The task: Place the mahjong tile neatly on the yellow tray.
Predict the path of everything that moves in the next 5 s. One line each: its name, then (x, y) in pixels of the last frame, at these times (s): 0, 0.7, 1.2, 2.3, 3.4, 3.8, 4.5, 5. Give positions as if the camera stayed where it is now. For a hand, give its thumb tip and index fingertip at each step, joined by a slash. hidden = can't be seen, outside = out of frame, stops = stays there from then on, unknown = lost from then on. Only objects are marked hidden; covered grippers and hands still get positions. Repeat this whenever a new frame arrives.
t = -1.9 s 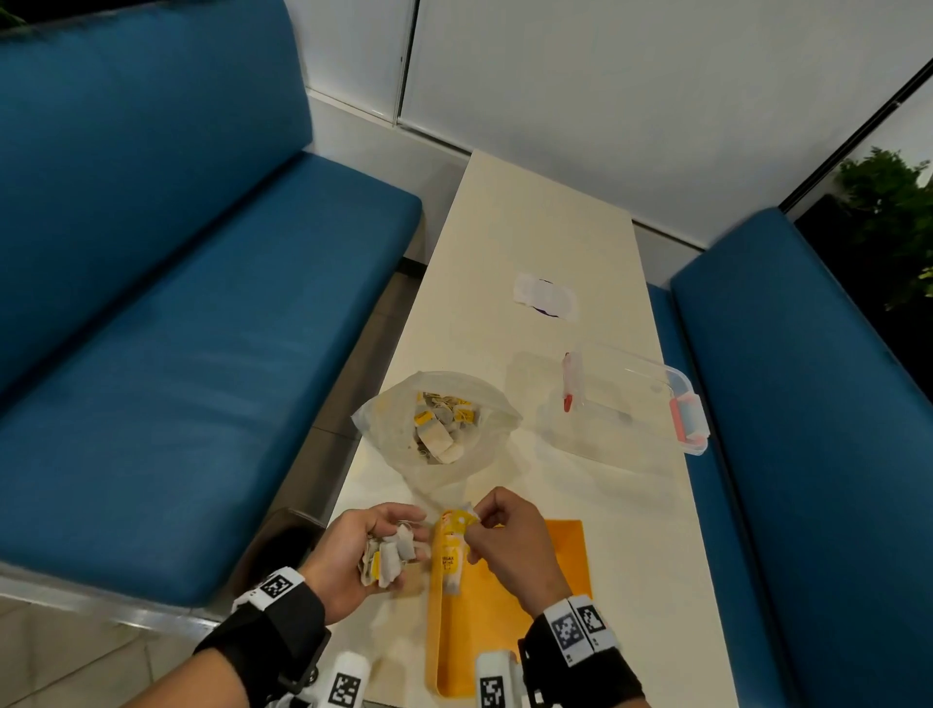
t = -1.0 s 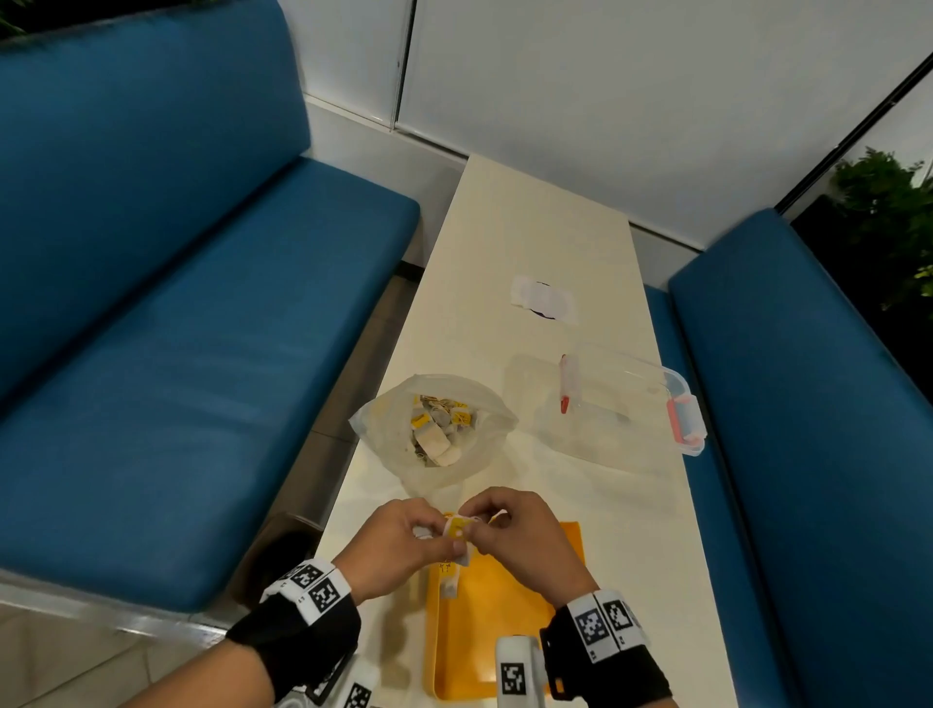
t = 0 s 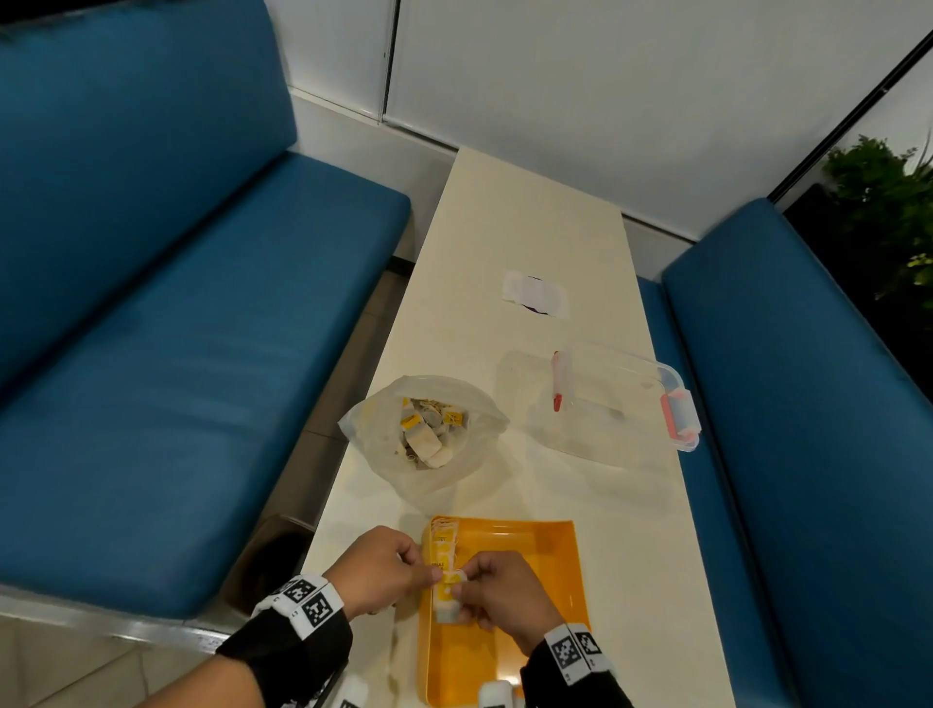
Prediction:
bunch of yellow-tagged tea bags: hidden hidden hidden (386, 554) (393, 522) (380, 511) (404, 537) (398, 556)
white tea bag with yellow tag: hidden hidden hidden (402, 566) (432, 543) (455, 530) (462, 547) (450, 613)
left hand: (444, 568)/(419, 576) (442, 567)/(419, 576) (441, 568)/(419, 579) (404, 508)/(417, 531) (426, 552)/(420, 527) (431, 524)/(415, 522) (448, 550)/(439, 550) (441, 565)/(415, 573)
right hand: (451, 592)/(458, 588) (444, 605)/(461, 587) (452, 589)/(440, 594) (410, 558)/(411, 547) (428, 556)/(432, 540) (464, 537)/(472, 534) (472, 546)/(478, 549) (453, 608)/(463, 602)

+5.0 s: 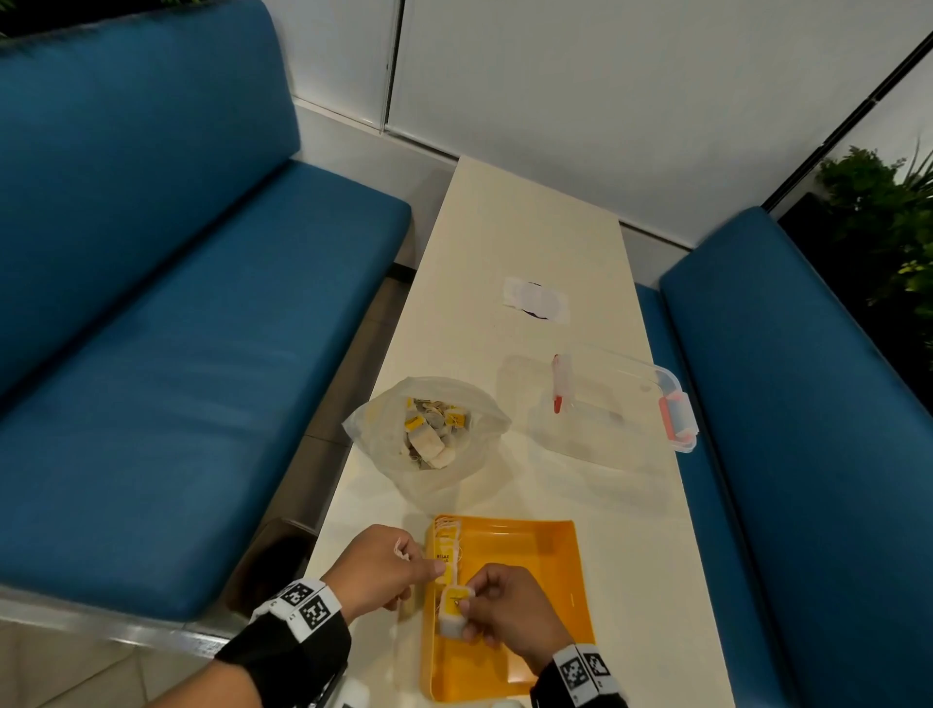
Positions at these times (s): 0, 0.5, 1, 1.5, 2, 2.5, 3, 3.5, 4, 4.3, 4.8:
bunch of yellow-tagged tea bags: (402, 553) (406, 558) (404, 558) (395, 549) (392, 550) (386, 558) (407, 532) (403, 526) (417, 539) (419, 541) hidden
white tea bag with yellow tag: hidden hidden hidden (424, 543) (427, 551) (442, 531) (444, 535) (453, 526) (461, 540) (465, 541) (454, 616)
left hand: (445, 563)/(419, 571) (444, 577)/(425, 580) (445, 577)/(425, 580) (408, 513)/(428, 531) (402, 532)/(425, 527) (408, 536)/(424, 541) (452, 553)/(455, 519) (447, 536)/(447, 506) (464, 554)/(458, 547) (462, 550)/(457, 548) (442, 561)/(415, 576)
right hand: (457, 606)/(466, 599) (454, 604)/(452, 598) (453, 593)/(455, 582) (422, 554)/(430, 529) (424, 564)/(416, 551) (446, 532)/(448, 536) (454, 539)/(456, 534) (468, 540)/(474, 539) (474, 538)/(482, 534) (466, 541)/(467, 540) (456, 620)/(466, 611)

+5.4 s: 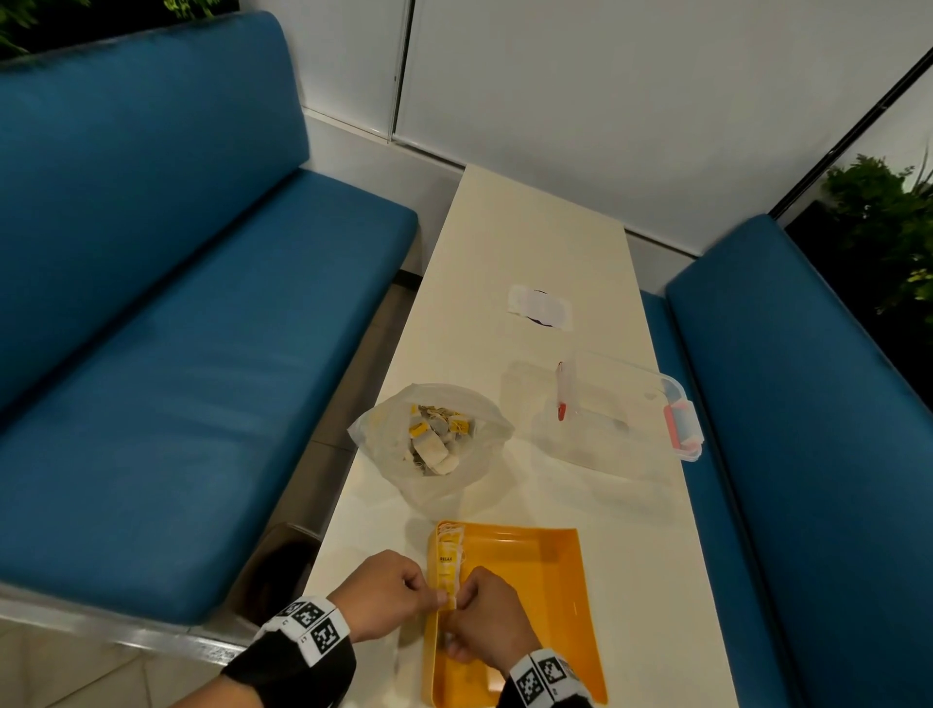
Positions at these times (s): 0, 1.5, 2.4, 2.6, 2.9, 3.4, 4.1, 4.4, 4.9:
bunch of yellow-tagged tea bags: hidden (369, 580) (396, 571) (392, 565) (382, 570) (396, 520) (386, 554) (392, 570) (392, 572)
white tea bag with yellow tag: (448, 620) (427, 628) (427, 628) (427, 628) (427, 628) (427, 628) (427, 628) hidden hidden
white tea bag with yellow tag: hidden hidden (423, 557) (421, 559) (437, 535) (444, 522) (457, 576) (444, 630) (430, 651)
left hand: (449, 592)/(421, 607) (387, 493)/(412, 545) (421, 485)/(448, 528) (424, 488)/(442, 532) (441, 528)/(442, 532) (440, 525)/(439, 528) (425, 563)/(425, 554) (427, 599)/(429, 561) (425, 602)/(430, 565)
right hand: (450, 621)/(461, 603) (426, 561)/(424, 545) (412, 558)/(408, 549) (422, 562)/(423, 553) (435, 533)/(438, 530) (446, 525)/(452, 513) (465, 574)/(472, 567) (446, 628)/(453, 614) (433, 641)/(441, 620)

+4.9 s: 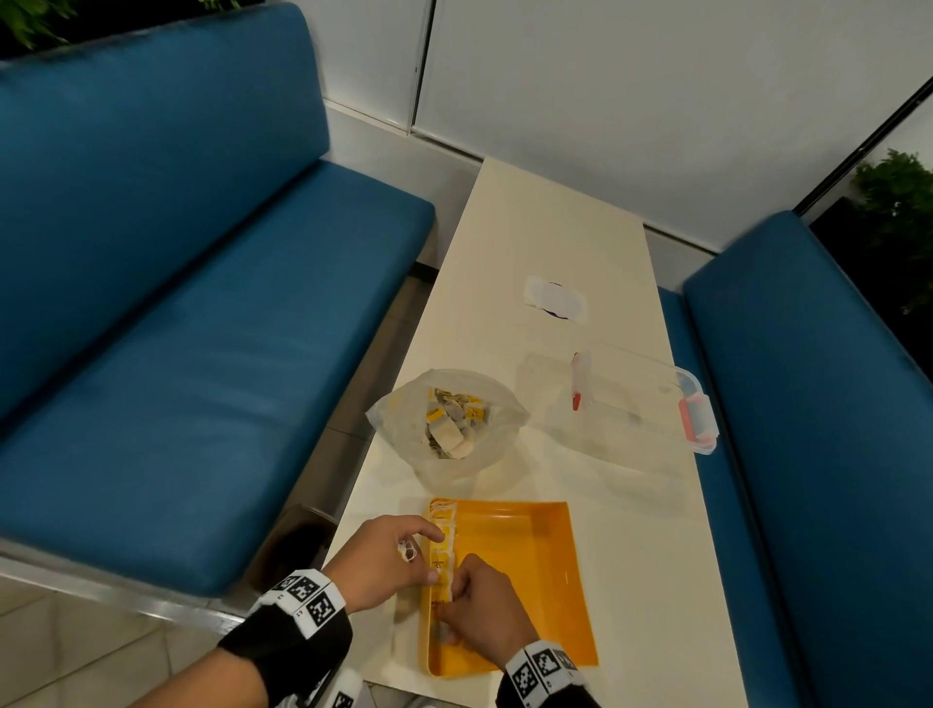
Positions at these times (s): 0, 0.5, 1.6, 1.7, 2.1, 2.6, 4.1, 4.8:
white tea bag with yellow tag: hidden hidden (416, 529) (408, 538) (436, 502) (445, 498) (444, 618) (442, 615)
left hand: (439, 579)/(445, 544) (439, 578)/(444, 544) (410, 462)/(454, 514) (411, 459)/(452, 513) (452, 495)/(452, 514) (441, 506)/(444, 510) (443, 559)/(423, 539) (440, 559)/(422, 538)
right hand: (446, 616)/(454, 597) (447, 620)/(440, 626) (422, 532)/(405, 516) (412, 539)/(402, 521) (448, 505)/(446, 493) (446, 499)/(452, 501) (450, 607)/(455, 594) (435, 621)/(441, 614)

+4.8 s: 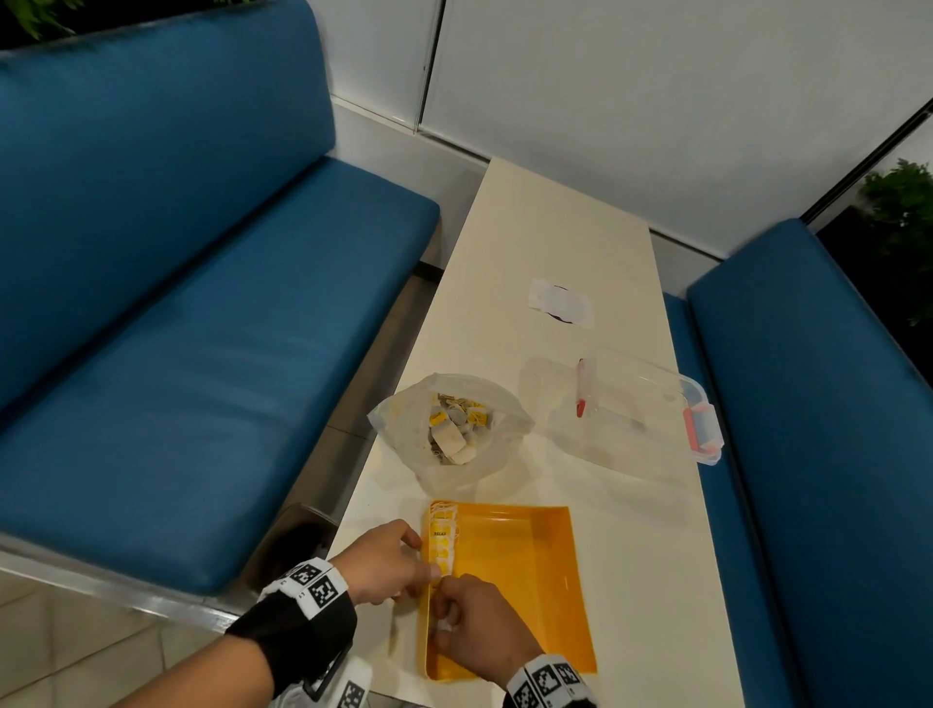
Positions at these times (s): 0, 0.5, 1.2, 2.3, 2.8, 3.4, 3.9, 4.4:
white tea bag with yellow tag: hidden (389, 564) (443, 516) (449, 624) (446, 637) (442, 630) stops
left hand: (441, 566)/(422, 544) (413, 480)/(415, 529) (447, 505)/(441, 524) (441, 568)/(425, 526) (441, 567)/(425, 530) (440, 570)/(425, 534) (459, 429)/(465, 419) (475, 425)/(466, 422)
right hand: (434, 629)/(440, 622) (438, 585)/(452, 574) (438, 520)/(449, 521) (459, 618)/(458, 612) (448, 615)/(453, 604) (445, 624)/(436, 622) (514, 413)/(516, 412) (516, 411)/(512, 414)

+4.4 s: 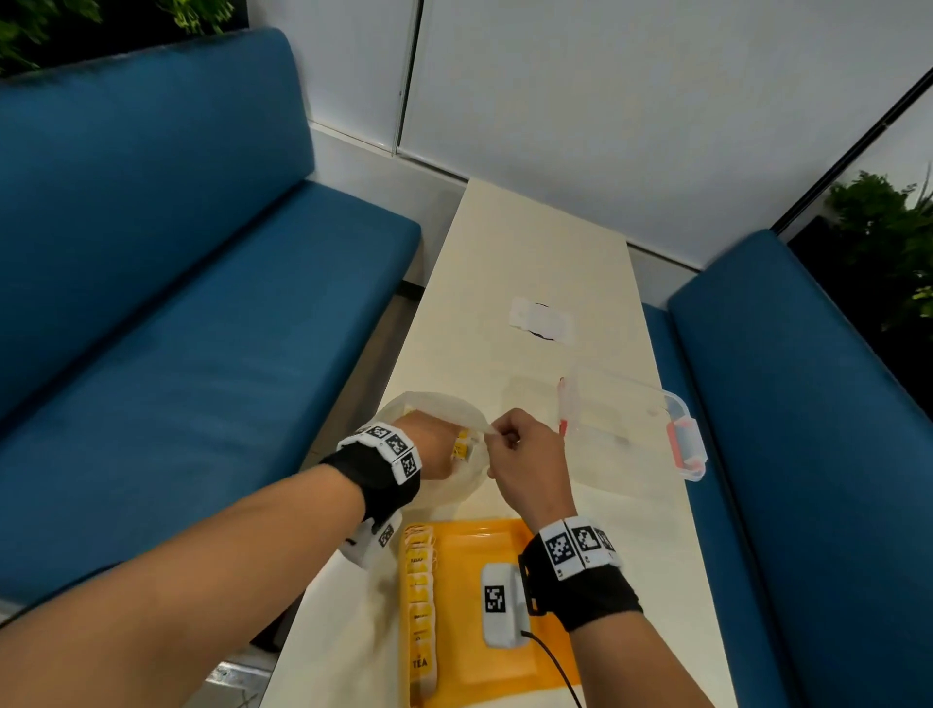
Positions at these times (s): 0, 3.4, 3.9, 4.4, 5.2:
translucent plastic bag of tea bags: (440, 441) (453, 430) (452, 428) (447, 423) (476, 424)
right hand: (494, 437)/(490, 441) (514, 441)/(508, 446) (529, 430)/(519, 433) (520, 428)/(512, 431) (552, 429)/(543, 430)

